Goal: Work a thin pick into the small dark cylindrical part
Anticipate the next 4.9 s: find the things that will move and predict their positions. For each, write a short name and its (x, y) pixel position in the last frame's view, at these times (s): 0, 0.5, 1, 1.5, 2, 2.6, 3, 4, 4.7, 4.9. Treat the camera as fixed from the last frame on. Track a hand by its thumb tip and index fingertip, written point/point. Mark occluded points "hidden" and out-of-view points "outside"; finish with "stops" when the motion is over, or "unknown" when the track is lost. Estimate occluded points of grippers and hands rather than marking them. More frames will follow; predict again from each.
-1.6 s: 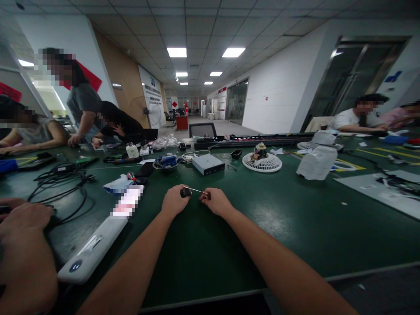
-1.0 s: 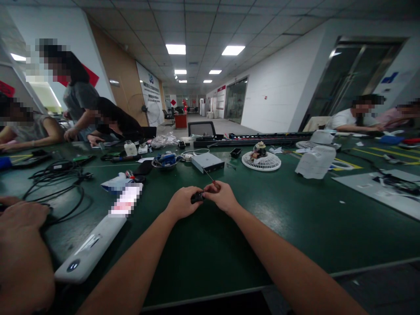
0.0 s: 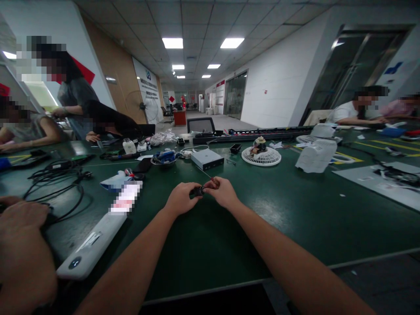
small dark cylindrical housing: (196, 192) (196, 192) (189, 185) (187, 186) (190, 188) (191, 189) (191, 190) (190, 189) (190, 188) (192, 191)
thin pick with amber handle: (212, 179) (208, 181) (209, 181) (208, 187) (211, 186) (211, 187) (212, 188) (211, 188) (203, 187) (207, 183)
small round metal end cap: (201, 190) (202, 191) (193, 185) (191, 186) (196, 188) (196, 189) hidden hidden hidden (200, 192)
left hand: (200, 197)/(202, 188) (200, 197)/(204, 188) (191, 190)/(192, 182) (191, 191)/(192, 182) (193, 193)/(195, 184) (195, 194)/(197, 185) (195, 194)/(196, 186) (191, 191)/(196, 184) (194, 192)/(194, 185) (196, 195)/(198, 187)
right hand: (204, 190)/(207, 187) (203, 192)/(209, 192) (211, 183)/(207, 183) (209, 187)/(204, 186) (212, 185)/(208, 186) (211, 186)/(209, 188) (212, 186)/(211, 189) (212, 185)/(213, 194) (205, 194)/(206, 194) (206, 196)/(207, 194)

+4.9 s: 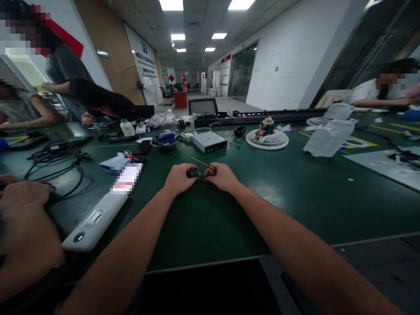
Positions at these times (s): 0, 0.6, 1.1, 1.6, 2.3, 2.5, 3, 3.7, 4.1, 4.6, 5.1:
small round metal end cap: (200, 174) (202, 176) (194, 167) (194, 169) stops
right hand: (207, 179)/(207, 176) (205, 175)/(212, 174) (211, 166)/(210, 169) (211, 169)/(208, 168) (211, 169)/(209, 169) (210, 170)/(207, 170) (209, 168)/(208, 168) (209, 168)/(207, 169) (210, 169)/(210, 174) stops

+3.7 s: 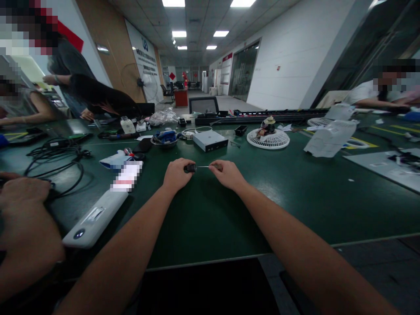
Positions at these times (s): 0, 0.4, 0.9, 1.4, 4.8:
right hand: (210, 167)/(208, 168) (211, 168)/(211, 172) (212, 168)/(211, 170) (213, 167)/(212, 171) (210, 177)/(207, 175)

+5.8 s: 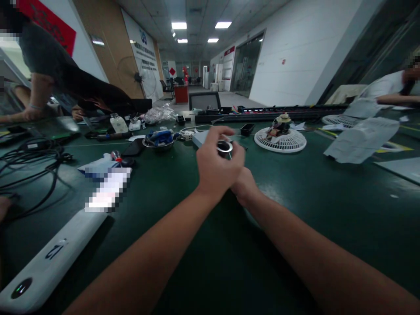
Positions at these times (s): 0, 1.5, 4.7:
small dark cylindrical housing: (224, 150) (208, 178) (214, 162)
thin pick with amber handle: hidden (215, 164) (247, 150)
small round metal end cap: hidden (212, 180) (233, 157)
left hand: (236, 143)/(237, 134) (209, 182)/(217, 173) (213, 163)/(220, 156)
right hand: (216, 173)/(226, 175) (211, 177)/(217, 175) (248, 155)/(244, 152)

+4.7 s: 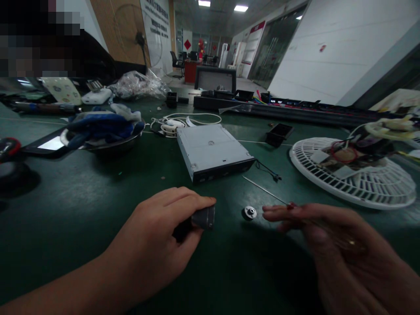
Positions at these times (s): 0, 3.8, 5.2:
thin pick with amber handle: (294, 208) hidden (280, 236)
small round metal end cap: (249, 213) (219, 218) (225, 225)
left hand: (195, 220)/(217, 205) (207, 224)/(221, 208) (207, 225)/(219, 209)

